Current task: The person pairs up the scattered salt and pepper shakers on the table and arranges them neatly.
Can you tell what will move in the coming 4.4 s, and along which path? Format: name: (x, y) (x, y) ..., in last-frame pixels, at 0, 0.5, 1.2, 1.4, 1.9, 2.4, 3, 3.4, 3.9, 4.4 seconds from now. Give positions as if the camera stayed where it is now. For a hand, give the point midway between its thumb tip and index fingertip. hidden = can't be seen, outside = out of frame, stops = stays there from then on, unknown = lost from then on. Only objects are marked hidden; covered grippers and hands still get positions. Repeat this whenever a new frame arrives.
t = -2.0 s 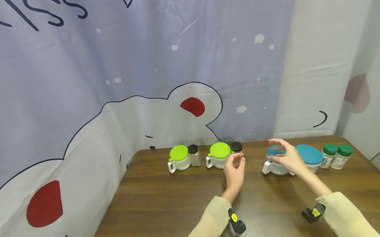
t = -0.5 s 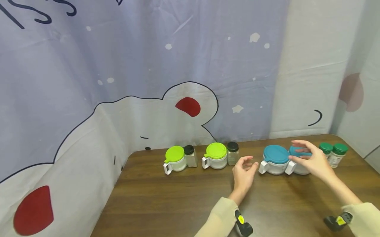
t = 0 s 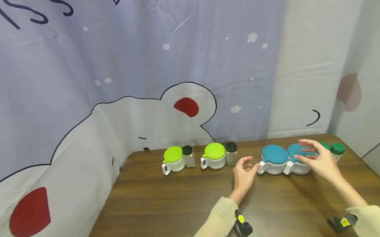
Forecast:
left hand: (253, 160) (256, 161) (258, 162) (259, 162) (260, 163) (259, 163) (254, 163) (253, 163) (256, 161) (257, 161)
right hand: (293, 147) (300, 147) (313, 144) (316, 144) (322, 143) (329, 140) (336, 143) (334, 145) (333, 146) (327, 146)

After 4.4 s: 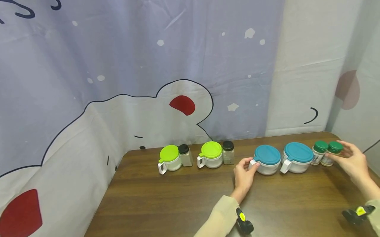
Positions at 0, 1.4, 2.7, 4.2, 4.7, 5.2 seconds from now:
white seasoning pot with blue lid: (267, 160) (267, 160) (266, 161) (265, 163) (263, 164) (259, 164)
small shaker with green cap: (331, 153) (333, 153) (335, 154) (341, 154) (341, 153) (333, 153)
left hand: (254, 160) (255, 160) (253, 161) (251, 162) (249, 163) (245, 163)
right hand: (325, 145) (325, 150) (325, 150) (334, 148) (331, 146) (324, 147)

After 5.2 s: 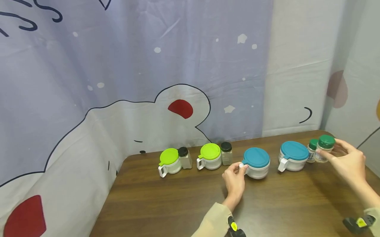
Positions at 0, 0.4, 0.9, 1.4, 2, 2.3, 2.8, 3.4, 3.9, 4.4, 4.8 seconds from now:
white seasoning pot with blue lid: (256, 163) (254, 165) (253, 166) (249, 168) (244, 169) (242, 170) (238, 171) (231, 172) (226, 172) (223, 172) (219, 172)
small shaker with green cap: (324, 149) (317, 151) (311, 154) (302, 156) (290, 158) (284, 160) (275, 161) (264, 164) (255, 165) (250, 164) (244, 164)
left hand: (243, 163) (241, 165) (239, 166) (236, 167) (230, 169) (228, 169) (223, 170) (217, 171) (211, 171) (208, 172) (204, 173)
right hand: (318, 144) (313, 147) (307, 149) (299, 151) (286, 153) (279, 154) (270, 156) (258, 161) (250, 161) (244, 160) (239, 160)

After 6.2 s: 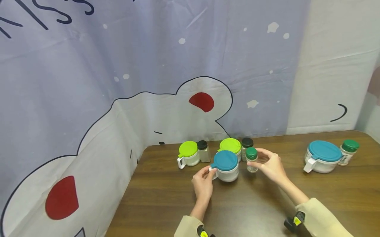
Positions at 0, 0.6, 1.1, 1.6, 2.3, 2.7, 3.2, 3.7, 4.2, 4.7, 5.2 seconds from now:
white seasoning pot with blue lid: (226, 166) (221, 167) (217, 168) (210, 169) (202, 170) (198, 171) (194, 172) (190, 172) (188, 172) stops
small shaker with green cap: (252, 160) (245, 161) (238, 162) (232, 162) (223, 163) (218, 164) (214, 164) (210, 165) (208, 167) (206, 168) (203, 170)
left hand: (211, 166) (207, 167) (203, 169) (196, 170) (189, 171) (185, 172) (181, 173) (178, 175) (175, 175) stops
right hand: (247, 156) (239, 157) (233, 159) (227, 160) (218, 159) (214, 160) (209, 161) (206, 162) (204, 164) (202, 166) (200, 168)

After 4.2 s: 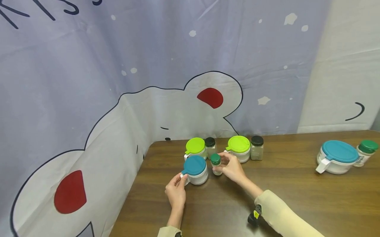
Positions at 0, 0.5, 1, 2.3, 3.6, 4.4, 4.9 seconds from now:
left hand: (182, 172) (181, 173) (180, 173) (180, 173) (178, 169) (182, 163) (193, 162)
right hand: (212, 162) (209, 163) (207, 165) (207, 165) (205, 165) (214, 160) (221, 160)

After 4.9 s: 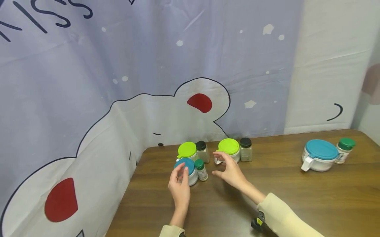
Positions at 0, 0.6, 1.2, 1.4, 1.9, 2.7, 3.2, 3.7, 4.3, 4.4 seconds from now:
left hand: (184, 165) (198, 164) (217, 163) (223, 164) (233, 165) (250, 163) (257, 161) (262, 161) stops
right hand: (211, 162) (222, 161) (233, 161) (238, 161) (252, 159) (269, 158) (282, 156) (292, 154) (303, 150) (306, 149)

